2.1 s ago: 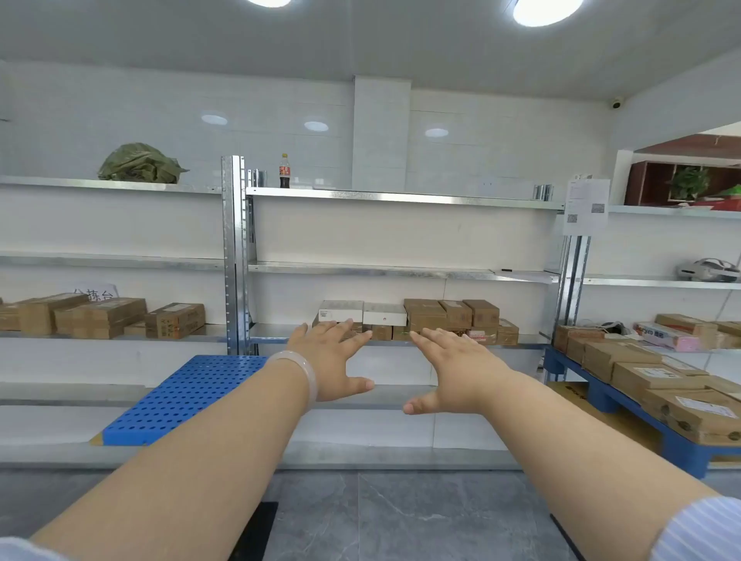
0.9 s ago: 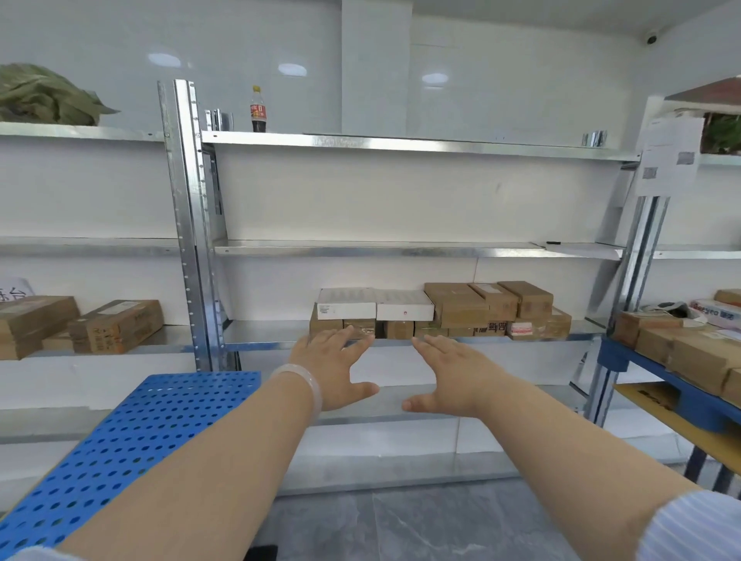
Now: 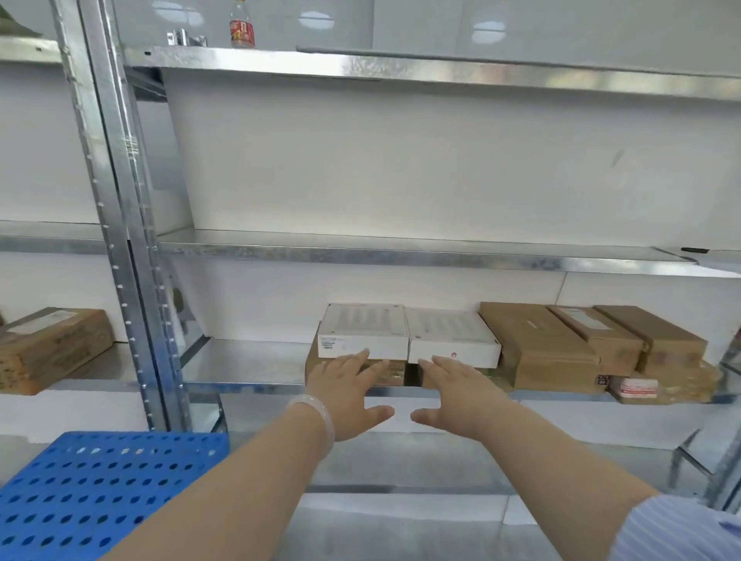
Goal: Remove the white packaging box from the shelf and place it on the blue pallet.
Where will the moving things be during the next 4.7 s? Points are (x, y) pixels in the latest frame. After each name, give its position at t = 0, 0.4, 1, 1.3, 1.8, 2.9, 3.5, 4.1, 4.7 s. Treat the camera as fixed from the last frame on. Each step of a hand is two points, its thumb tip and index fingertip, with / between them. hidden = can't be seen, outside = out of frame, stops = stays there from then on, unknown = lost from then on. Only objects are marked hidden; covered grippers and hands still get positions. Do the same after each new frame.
white router box: (364, 331) (364, 331) (364, 326) (356, 326) (353, 331) (150, 406) outside outside outside
left hand: (389, 401)/(383, 354) (360, 356)/(357, 331) (356, 326)/(350, 313) (347, 327)/(341, 316) (333, 325)/(319, 314) (125, 418)/(65, 420) outside outside outside
right hand: (406, 403)/(419, 348) (377, 357)/(389, 328) (380, 327)/(387, 315) (370, 325)/(379, 314) (369, 322)/(384, 311) (171, 387)/(176, 358) outside outside outside

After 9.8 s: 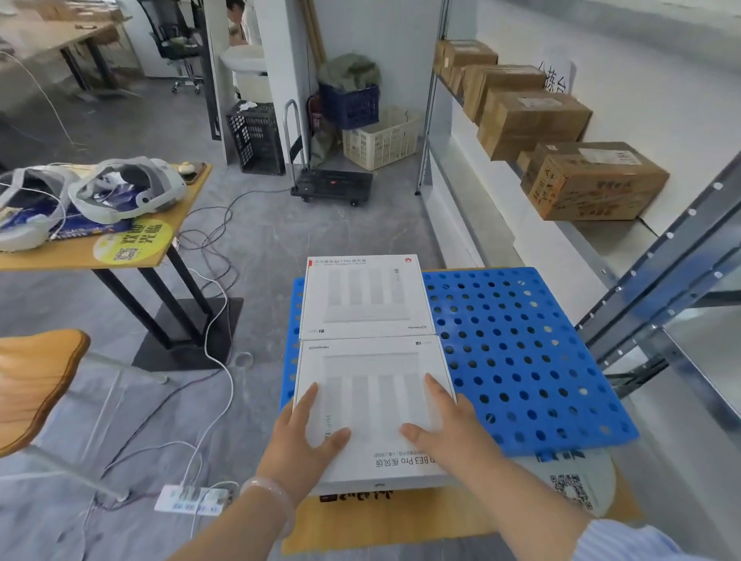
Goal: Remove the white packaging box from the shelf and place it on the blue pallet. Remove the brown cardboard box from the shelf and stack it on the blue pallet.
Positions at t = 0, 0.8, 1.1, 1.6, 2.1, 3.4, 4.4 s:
white router box: (373, 407) (369, 392) (396, 356) stops
left hand: (345, 426)/(311, 381) (346, 410)/(309, 364) (461, 396)/(452, 330) outside unknown
right hand: (399, 423)/(429, 371) (405, 403)/(431, 351) (489, 418)/(532, 355) outside unknown

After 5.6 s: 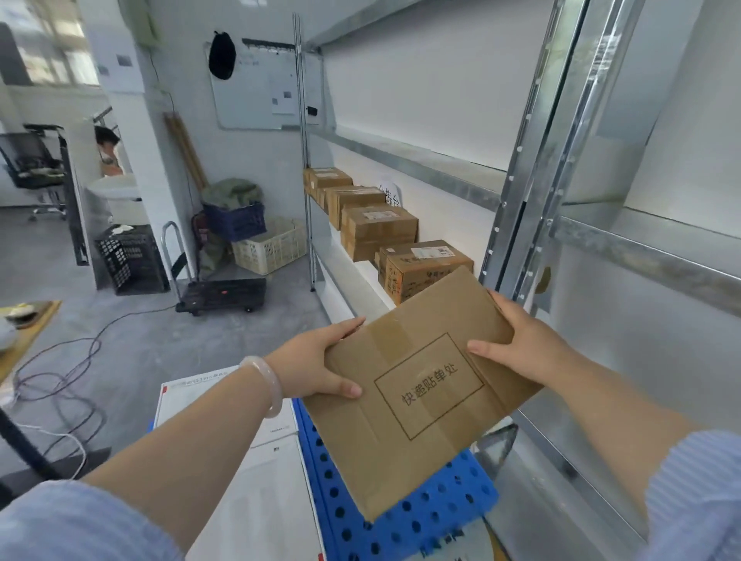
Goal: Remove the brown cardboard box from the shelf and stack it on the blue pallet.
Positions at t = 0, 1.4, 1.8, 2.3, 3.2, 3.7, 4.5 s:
large brown cardboard box with printed rectangle: (417, 387) (354, 368) (355, 364) (355, 360) (360, 384) stops
left hand: (364, 387)/(367, 312) (322, 388)/(298, 368) (338, 403)/(300, 371) (335, 399)/(296, 370) (494, 545)/(486, 456) outside unknown
right hand: (464, 341)/(483, 284) (391, 358)/(405, 336) (382, 375)/(385, 343) (379, 372)/(382, 340) outside/(535, 496) outside unknown

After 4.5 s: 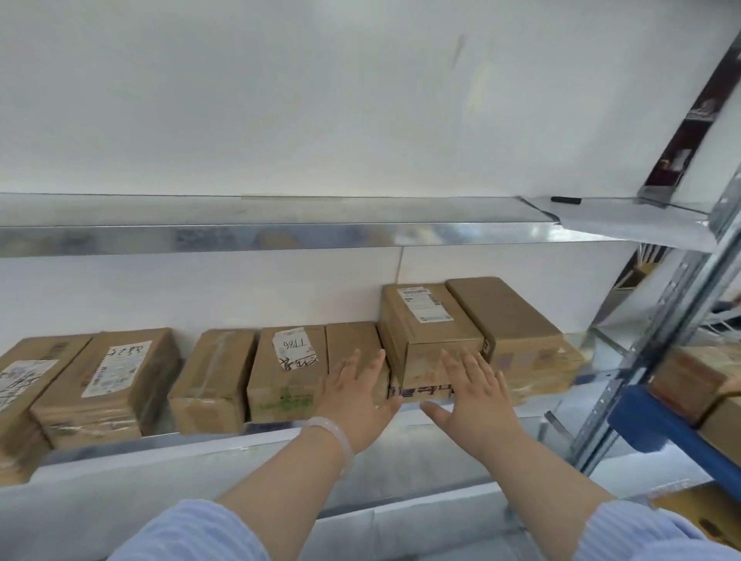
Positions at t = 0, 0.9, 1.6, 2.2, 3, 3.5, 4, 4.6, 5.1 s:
small brown cardboard box with shipping label: (428, 327) (421, 338) (423, 339) (334, 349) outside outside outside outside outside
left hand: (398, 394)/(380, 346) (407, 344)/(407, 319) (409, 323)/(393, 293) (348, 352)/(300, 317) outside unknown
right hand: (423, 394)/(446, 343) (433, 320)/(446, 292) (424, 315)/(437, 298) (343, 342)/(349, 302) outside outside outside outside outside

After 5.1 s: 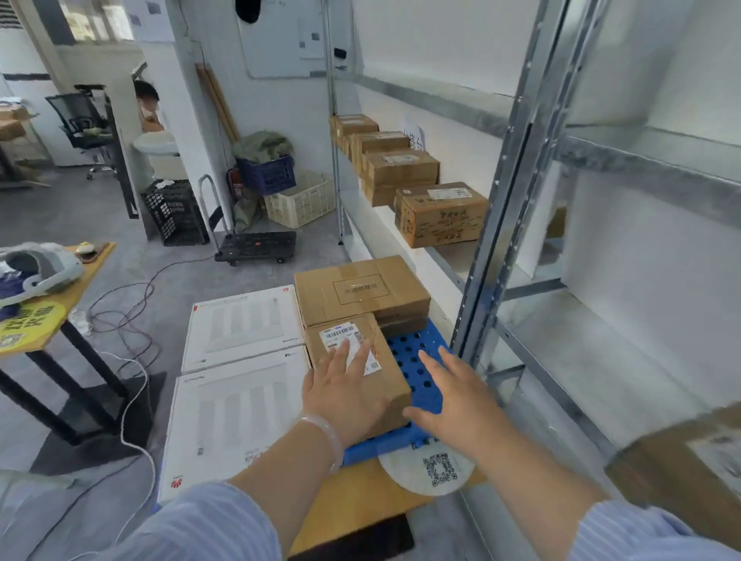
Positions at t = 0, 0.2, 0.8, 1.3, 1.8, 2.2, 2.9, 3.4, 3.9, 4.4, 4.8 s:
plain brown cardboard box: hidden hidden hidden hidden hidden hidden hidden outside (507, 452) (452, 361) (426, 371)
left hand: (390, 393)/(369, 338) (459, 462)/(443, 383) outside unknown
right hand: (404, 412)/(428, 348) (454, 499)/(496, 419) unknown

